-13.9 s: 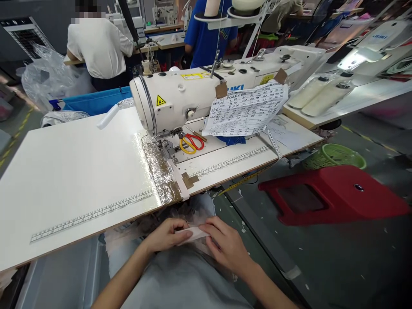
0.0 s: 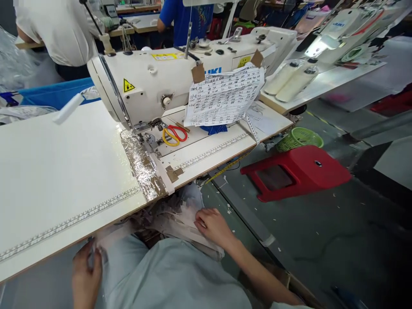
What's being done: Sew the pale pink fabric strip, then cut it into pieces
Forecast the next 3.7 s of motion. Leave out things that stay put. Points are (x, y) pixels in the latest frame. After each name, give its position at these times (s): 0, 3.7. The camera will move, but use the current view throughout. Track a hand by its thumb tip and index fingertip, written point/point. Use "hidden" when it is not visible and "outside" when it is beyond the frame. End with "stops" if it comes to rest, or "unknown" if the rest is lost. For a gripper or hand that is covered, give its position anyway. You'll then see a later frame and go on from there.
pale pink fabric strip: (158, 222) (97, 201)
left hand: (106, 247)/(103, 236) (36, 249)/(25, 234)

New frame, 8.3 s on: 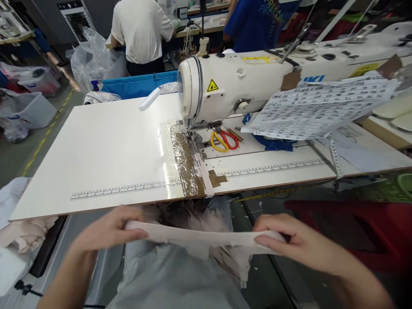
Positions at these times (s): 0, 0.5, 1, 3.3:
pale pink fabric strip: (203, 239) (193, 192) (193, 139) (146, 181)
left hand: (148, 232)/(139, 238) (91, 175)/(86, 175) (70, 163)/(72, 156) (95, 200)/(92, 187)
right hand: (254, 236)/(258, 244) (290, 206)/(278, 207) (314, 150)/(304, 134) unknown

